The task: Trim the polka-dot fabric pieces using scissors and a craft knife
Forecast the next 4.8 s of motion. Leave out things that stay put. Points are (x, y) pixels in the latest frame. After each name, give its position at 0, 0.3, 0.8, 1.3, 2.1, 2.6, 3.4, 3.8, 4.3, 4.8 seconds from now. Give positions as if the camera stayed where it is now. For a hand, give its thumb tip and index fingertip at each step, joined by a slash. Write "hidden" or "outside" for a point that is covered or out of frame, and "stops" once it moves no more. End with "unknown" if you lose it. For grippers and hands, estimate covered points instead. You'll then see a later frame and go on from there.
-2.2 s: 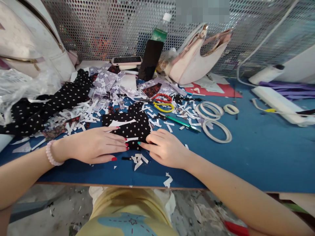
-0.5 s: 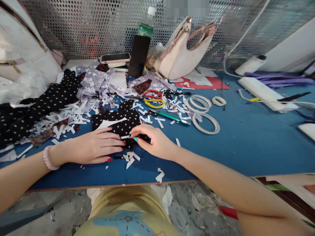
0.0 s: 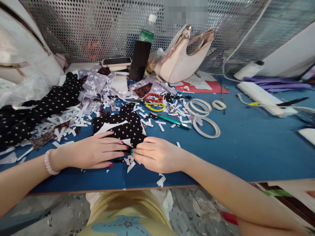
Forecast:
left hand: (114, 164)/(126, 157) (113, 163)/(123, 158) (113, 162)/(124, 157) (113, 148)/(124, 143) (112, 152)/(123, 145) (111, 152)/(124, 149) (112, 157)/(126, 142) (112, 161)/(128, 145) stops
right hand: (139, 159)/(134, 158) (140, 160)/(135, 160) (139, 148)/(132, 148) (133, 142)/(135, 145) (135, 141)/(138, 144) (136, 141)/(140, 144) (138, 142)/(137, 143) (138, 143)/(137, 143) (140, 145)/(135, 145) (135, 144)/(133, 147)

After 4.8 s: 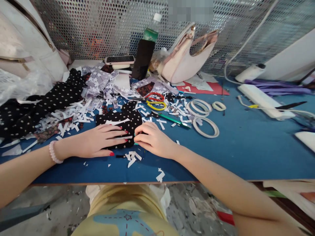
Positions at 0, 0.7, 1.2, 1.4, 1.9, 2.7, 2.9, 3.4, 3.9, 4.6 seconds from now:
black polka-dot fabric piece with white paper template: (121, 127) (121, 126) (122, 126) (122, 131) (120, 133) (119, 133) (119, 133) (119, 134) (119, 135) (117, 136)
scissors with red and yellow handles: (154, 102) (154, 102) (154, 102) (154, 102) (154, 102) (149, 100) (151, 98) (180, 139) (173, 146) (170, 149)
green craft knife: (171, 120) (171, 120) (171, 120) (171, 120) (170, 114) (177, 112) (180, 111) (186, 110) stops
left hand: (115, 155)/(129, 142) (113, 154)/(127, 144) (116, 149)/(126, 146) (130, 145)/(136, 140) (135, 141)/(133, 143) (128, 143)/(131, 146) (130, 143)/(136, 145) (131, 141)/(142, 135) (135, 133)/(140, 130) (138, 135)/(138, 135)
right hand: (136, 141)/(135, 144) (141, 142)/(131, 145) (143, 143)/(132, 146) (149, 131)/(139, 134) (169, 118)/(163, 114) (155, 103)/(150, 100) (155, 100)/(153, 94) (177, 140)/(187, 142) (172, 147)/(176, 143) (169, 152)/(173, 148)

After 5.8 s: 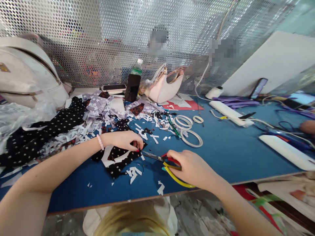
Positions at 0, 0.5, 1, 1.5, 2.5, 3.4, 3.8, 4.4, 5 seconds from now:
black polka-dot fabric piece with white paper template: (117, 155) (117, 155) (118, 156) (112, 162) (114, 167) (119, 165) stops
scissors with red and yellow handles: (167, 162) (169, 176) (171, 174) (170, 167) (163, 168) (162, 160) (160, 153) (161, 152) (155, 151)
left hand: (137, 150)/(140, 151) (138, 153)/(139, 156) (138, 154)/(145, 149) (134, 146)/(129, 136) (134, 148)/(133, 150) (135, 144)/(139, 143) (137, 144)/(140, 143) stops
right hand: (167, 166)/(168, 161) (169, 179)/(172, 179) (172, 177)/(174, 178) (170, 168)/(173, 169) (164, 169)/(168, 171) (163, 162)/(167, 162) (158, 156)/(165, 156) (157, 155)/(166, 154) (151, 154)/(161, 153)

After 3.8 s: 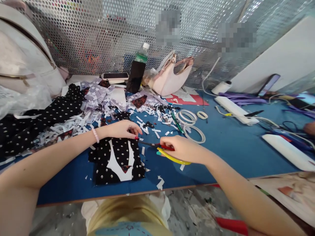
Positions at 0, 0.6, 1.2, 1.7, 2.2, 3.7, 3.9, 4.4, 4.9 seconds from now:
black polka-dot fabric piece with white paper template: (118, 159) (119, 159) (119, 159) (119, 160) (119, 159) (124, 155) (125, 154) (124, 155) (111, 164)
scissors with red and yellow handles: (161, 148) (162, 147) (157, 145) (154, 145) (152, 144) (160, 140) (167, 141) (166, 141) (165, 153)
left hand: (137, 138)/(140, 136) (138, 137)/(141, 137) (139, 138)/(140, 137) (138, 138)/(139, 138) (138, 138)/(139, 138) (130, 125)/(139, 127) (132, 129)/(141, 129) (133, 129)/(138, 123) (133, 142)/(132, 138)
right hand: (159, 151)/(166, 151) (158, 149)/(167, 149) (152, 148)/(162, 148) (150, 150)/(159, 146) (147, 148)/(156, 146) (152, 143)/(163, 140) (161, 142)/(172, 142) (160, 144)/(171, 144) (160, 156)/(170, 154)

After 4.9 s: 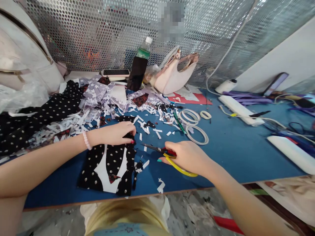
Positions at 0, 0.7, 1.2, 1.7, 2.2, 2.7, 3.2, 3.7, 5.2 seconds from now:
black polka-dot fabric piece with white paper template: (109, 165) (109, 162) (109, 163) (102, 164) (105, 163) (105, 159) (104, 158) stops
scissors with red and yellow handles: (166, 154) (166, 157) (165, 158) (162, 162) (168, 142) (164, 137) stops
green craft knife: (178, 121) (178, 121) (178, 121) (178, 121) (178, 121) (178, 121) (178, 118) (188, 126) (166, 188)
left hand: (133, 142)/(132, 138) (131, 153)/(128, 152) (122, 170)/(131, 155) (114, 168)/(126, 156) (120, 171)/(129, 147) (110, 172)/(129, 155) (116, 169)/(117, 168) (115, 161)/(124, 158) (114, 162)/(116, 164)
right hand: (160, 157)/(171, 156) (161, 161)/(170, 159) (160, 162)/(170, 159) (157, 168)/(168, 162) (164, 146)/(173, 143) (167, 134)/(169, 136) (178, 123)/(174, 117) (174, 127)/(175, 123) (147, 179)/(144, 188)

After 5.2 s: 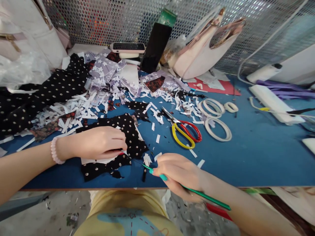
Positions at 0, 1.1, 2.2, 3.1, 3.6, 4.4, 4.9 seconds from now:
green craft knife: (187, 189) (176, 186) (176, 189) (174, 206) (163, 180) (166, 178) (174, 180)
left hand: (123, 151)/(123, 153) (123, 151)/(124, 153) (130, 153)/(124, 154) (128, 148)/(124, 152) stops
right hand: (163, 175)/(157, 184) (152, 173)/(164, 188) (161, 175)/(150, 180) (161, 192)/(148, 186) (151, 172)/(144, 173) (155, 165)/(150, 175) (159, 173)/(149, 178)

